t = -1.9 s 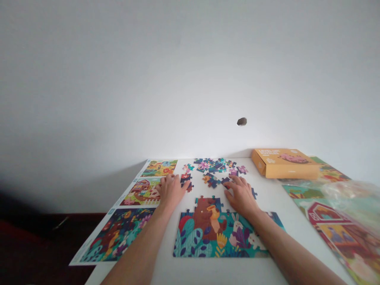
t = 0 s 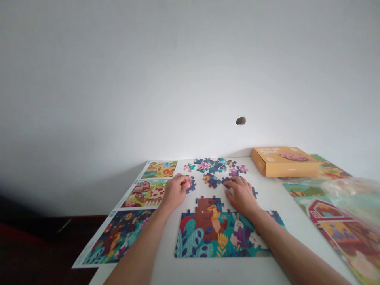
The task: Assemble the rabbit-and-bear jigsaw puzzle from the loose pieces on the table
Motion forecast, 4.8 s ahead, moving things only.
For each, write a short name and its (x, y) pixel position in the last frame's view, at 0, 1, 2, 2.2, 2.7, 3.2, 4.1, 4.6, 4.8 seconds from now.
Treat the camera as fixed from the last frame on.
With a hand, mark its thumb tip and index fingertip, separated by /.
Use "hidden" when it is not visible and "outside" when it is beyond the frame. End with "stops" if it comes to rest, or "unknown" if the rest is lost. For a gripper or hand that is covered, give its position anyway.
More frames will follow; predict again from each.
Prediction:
red and navy puzzle piece: (190, 187) (189, 208) (189, 210) (189, 210) (190, 208) (187, 203) (185, 203) stops
left hand: (186, 183)/(191, 182) (192, 196)/(192, 201) (197, 210)/(197, 199) (196, 205)/(196, 199) (192, 193)/(199, 197) (215, 235)/(225, 209) (212, 235)/(224, 208) stops

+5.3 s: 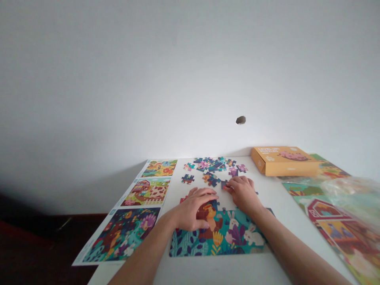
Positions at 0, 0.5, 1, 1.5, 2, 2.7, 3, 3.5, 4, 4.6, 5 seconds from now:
navy puzzle piece with coral patch: (226, 186) hidden hidden hidden hidden (236, 182) stops
left hand: (210, 229)/(220, 199) (214, 234)/(222, 203) (191, 186)/(185, 174) (189, 185)/(189, 177) (213, 211)/(218, 205) (216, 228)/(221, 214) (215, 228)/(218, 215) (214, 225)/(216, 215) (212, 226)/(216, 216) (216, 223)/(213, 215) (216, 221)/(213, 212)
right hand: (229, 187)/(227, 187) (232, 190)/(222, 181) (225, 194)/(219, 188) (226, 193)/(220, 189) (229, 190)/(223, 185) (222, 198)/(225, 199) (223, 212)/(228, 211) (223, 213)/(229, 214) (226, 213)/(231, 212) (235, 186)/(237, 178) (235, 184)/(235, 179)

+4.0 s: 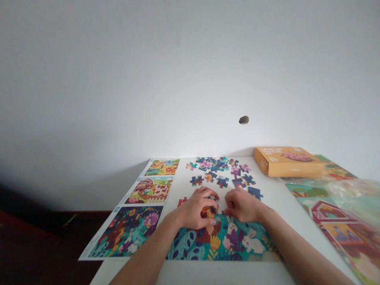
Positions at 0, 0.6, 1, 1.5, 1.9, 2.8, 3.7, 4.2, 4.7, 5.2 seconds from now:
navy puzzle piece with coral patch: (239, 183) (238, 182) (237, 182) (223, 187) (215, 194) (218, 204) (222, 194) (232, 180) stops
dark blue edge puzzle piece: (255, 193) (255, 193) (255, 193) (255, 193) (255, 193) (255, 193) (255, 193) (254, 193) (245, 191) (222, 200)
left hand: (214, 226)/(218, 215) (218, 223)/(215, 214) (218, 221)/(215, 212) (216, 213)/(216, 182) (215, 203)/(217, 189) (211, 198)/(216, 194) (211, 210)/(219, 189) (212, 211)/(219, 201) (211, 211)/(219, 195) (209, 204)/(217, 195)
right hand: (228, 213)/(233, 212) (237, 186)/(239, 178) (237, 184)/(237, 179) (230, 183)/(229, 185) (219, 202)/(218, 193) (224, 198)/(221, 197) (228, 190)/(227, 191) (257, 182)/(255, 181) (242, 193)/(245, 189) (222, 203)/(217, 196)

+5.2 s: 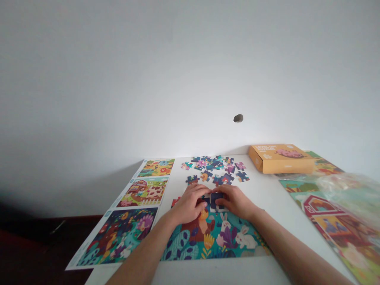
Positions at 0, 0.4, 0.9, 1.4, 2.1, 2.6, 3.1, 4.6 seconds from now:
dark blue edge puzzle piece: (217, 199) (222, 192) (232, 182) hidden hidden hidden hidden (249, 181)
left hand: (204, 203)/(213, 194) (200, 192)/(205, 187) (196, 190)/(198, 182) (201, 195)/(205, 184) (201, 194)/(204, 185) (242, 177)/(244, 159) (229, 159)/(230, 165) (205, 166)/(206, 165)
right hand: (218, 202)/(212, 195) (222, 193)/(218, 185) (231, 184)/(227, 175) (229, 186)/(224, 181) (239, 184)/(240, 188) (214, 161)/(202, 156) (208, 158)/(212, 164) (219, 170)/(216, 167)

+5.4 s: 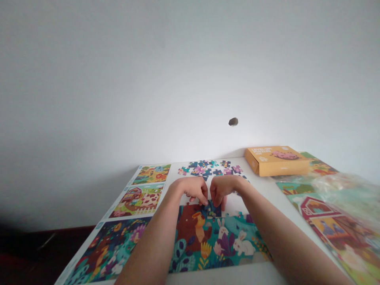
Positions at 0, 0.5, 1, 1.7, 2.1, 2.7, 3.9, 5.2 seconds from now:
teal leaf-patterned puzzle piece: (211, 210) (212, 207) (219, 206) (215, 184) (221, 184) hidden (214, 178) (213, 179)
left hand: (206, 205)/(204, 204) (207, 203)/(205, 203) (208, 208)/(204, 210) (204, 203)/(201, 211) (198, 189)/(196, 195) (204, 190)/(204, 182) (190, 187)/(194, 177) (194, 187)/(197, 180)
right hand: (216, 211)/(215, 205) (215, 207)/(215, 202) (216, 199)/(212, 199) (216, 180)/(216, 180) (227, 173)/(224, 173) (224, 180)/(214, 171) (218, 178)/(218, 172) (218, 181)/(211, 179)

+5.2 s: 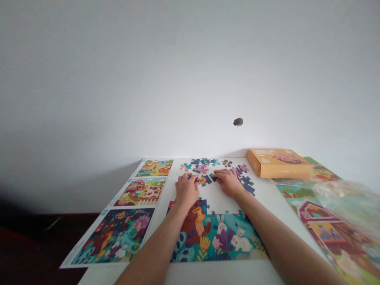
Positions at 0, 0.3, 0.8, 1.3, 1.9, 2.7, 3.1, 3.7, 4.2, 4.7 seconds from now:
left hand: (195, 183)/(198, 176) (195, 183)/(197, 175) (188, 187)/(191, 172) (189, 184)/(192, 173) (202, 183)/(206, 176) (206, 188)/(206, 175) (208, 188)/(207, 177) (197, 184)/(200, 176) (207, 190)/(213, 181) (203, 186)/(203, 175)
right hand: (219, 179)/(212, 177) (219, 179)/(212, 177) (220, 179)/(212, 177) (218, 182)/(211, 178) (211, 184)/(211, 183) (217, 177)/(220, 180) (212, 182)/(213, 181) (219, 177)/(215, 174) (220, 182)/(220, 174) (221, 182)/(219, 168)

